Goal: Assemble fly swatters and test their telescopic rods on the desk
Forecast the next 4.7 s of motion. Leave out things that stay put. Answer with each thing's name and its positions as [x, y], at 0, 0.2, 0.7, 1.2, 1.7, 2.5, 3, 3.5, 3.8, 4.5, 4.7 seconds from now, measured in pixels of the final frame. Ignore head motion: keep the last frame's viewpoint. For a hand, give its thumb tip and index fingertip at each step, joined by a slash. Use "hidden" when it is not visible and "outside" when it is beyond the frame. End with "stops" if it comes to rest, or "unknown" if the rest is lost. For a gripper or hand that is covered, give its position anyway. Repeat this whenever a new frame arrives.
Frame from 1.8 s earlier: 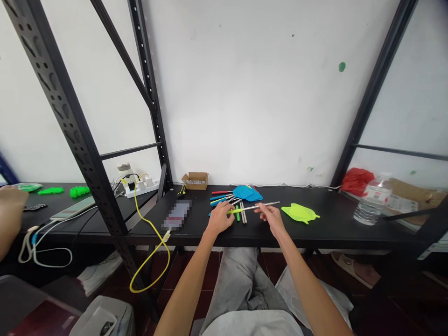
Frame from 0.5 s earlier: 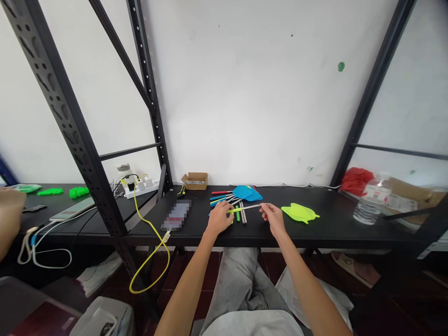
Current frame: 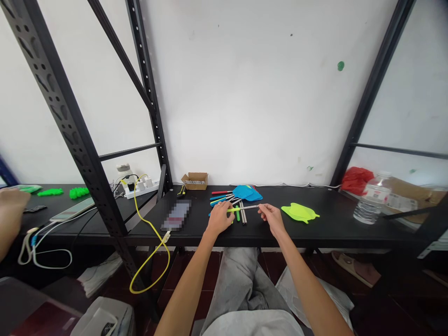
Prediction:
yellow swatter head: [300, 211] [300, 211] [300, 211] [300, 211] [294, 209] [291, 209] [284, 204] [276, 198] stops
left hand: [231, 213]/[233, 210] [235, 212]/[236, 210] [240, 215]/[237, 209] [237, 211]/[235, 211] [236, 209]/[234, 210] [233, 210]/[233, 208] [234, 210]/[234, 209] [235, 212]/[236, 210] stops
right hand: [260, 205]/[260, 210] [259, 205]/[258, 212] [257, 206]/[259, 219] [263, 207]/[263, 208] [289, 213]/[297, 207] [293, 212]/[295, 210] unknown

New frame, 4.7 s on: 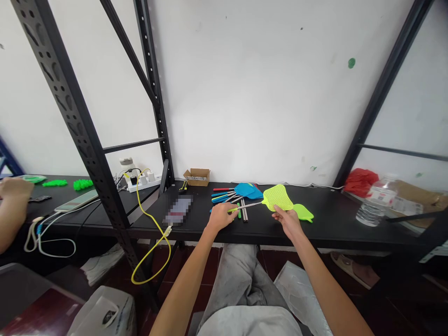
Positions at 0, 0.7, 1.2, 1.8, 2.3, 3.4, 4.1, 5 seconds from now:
yellow handle grip: [230, 211] [231, 211] [231, 211] [230, 210] [231, 210] [225, 205] hidden [212, 211]
metal telescopic rod: [249, 205] [249, 205] [250, 205] [248, 203] [248, 204] [238, 197] [230, 196] [229, 199]
yellow swatter head: [278, 198] [278, 198] [277, 198] [273, 194] [273, 197] [257, 185] [241, 187] [244, 190]
left hand: [238, 210]/[239, 209] [238, 211]/[239, 210] [238, 211]/[239, 212] [238, 209]/[238, 209] [238, 210]/[237, 210] [229, 205]/[230, 199] [228, 205]/[230, 205] [237, 214]/[235, 209]
right hand: [274, 207]/[274, 205] [273, 207]/[274, 206] [273, 208]/[274, 208] [278, 204]/[278, 201] [279, 205]/[283, 196] [273, 206]/[282, 195] [269, 206]/[267, 204] [248, 211]/[252, 214]

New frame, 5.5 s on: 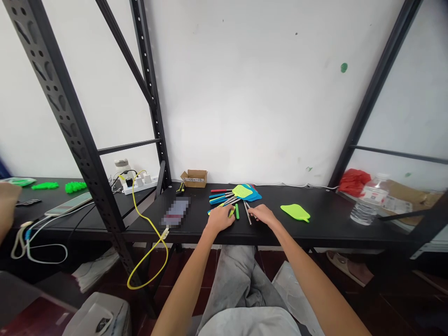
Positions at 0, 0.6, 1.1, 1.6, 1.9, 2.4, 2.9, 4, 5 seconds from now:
metal telescopic rod: [249, 208] [260, 203] [271, 205] [261, 207] [262, 208] [261, 208] [253, 206] stops
right hand: [250, 211]/[254, 217] [258, 204]/[258, 210] [266, 203]/[260, 203] [262, 206]/[260, 207] [261, 207]/[259, 208] [259, 208]/[256, 208] [269, 200]/[266, 202] [266, 202]/[265, 206] [263, 203]/[261, 212]

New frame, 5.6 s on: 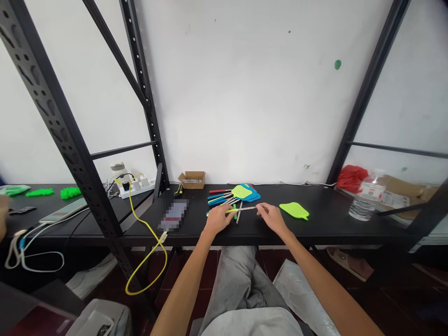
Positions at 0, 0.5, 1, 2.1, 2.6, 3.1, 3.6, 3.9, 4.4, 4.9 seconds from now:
yellow swatter head: [294, 210] [292, 207] [288, 206] [269, 198] [278, 201] [275, 201] [274, 201] [274, 200] stops
right hand: [260, 206]/[257, 210] [287, 210]/[294, 215] [288, 209]/[290, 210] [267, 205]/[269, 203] [275, 205]/[281, 201] [276, 205]/[281, 197] [274, 205]/[281, 197] [273, 205]/[278, 200] [276, 203]/[277, 206] [272, 204]/[271, 209]

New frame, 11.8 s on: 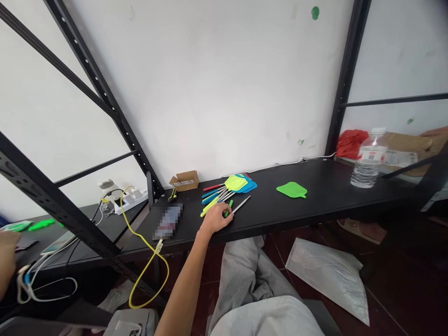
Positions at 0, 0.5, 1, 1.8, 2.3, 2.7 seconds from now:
metal telescopic rod: [240, 205] [240, 205] [240, 205] [257, 192] [257, 193] [248, 196]

